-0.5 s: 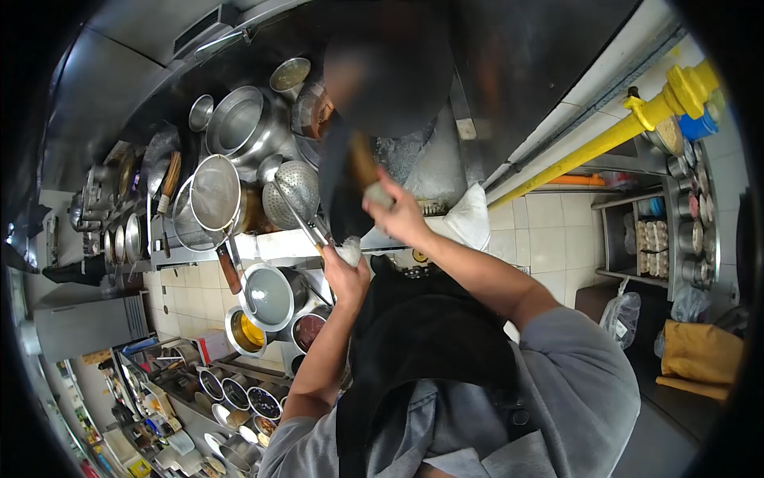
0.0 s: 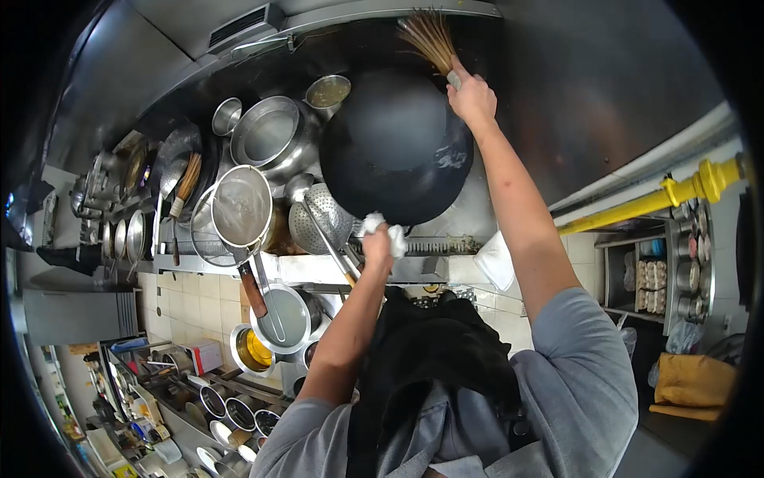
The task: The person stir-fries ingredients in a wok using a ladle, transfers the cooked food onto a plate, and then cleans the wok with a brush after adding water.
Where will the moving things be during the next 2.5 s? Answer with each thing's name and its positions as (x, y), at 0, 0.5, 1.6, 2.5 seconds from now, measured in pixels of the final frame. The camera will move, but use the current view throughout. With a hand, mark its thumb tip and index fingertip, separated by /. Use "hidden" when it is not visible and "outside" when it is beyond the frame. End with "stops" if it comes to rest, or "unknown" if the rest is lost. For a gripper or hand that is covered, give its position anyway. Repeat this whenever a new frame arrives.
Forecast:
bamboo wok brush: (439, 53) (401, 182) (352, 160) (459, 95)
small white cloth: (382, 233) (396, 222) stops
left hand: (385, 223)/(384, 219) (396, 213)/(398, 208) (396, 209)/(404, 215) (398, 211)/(405, 213)
right hand: (452, 87)/(456, 58) (429, 194)/(419, 177) (368, 189)/(372, 172) (464, 119)/(470, 116)

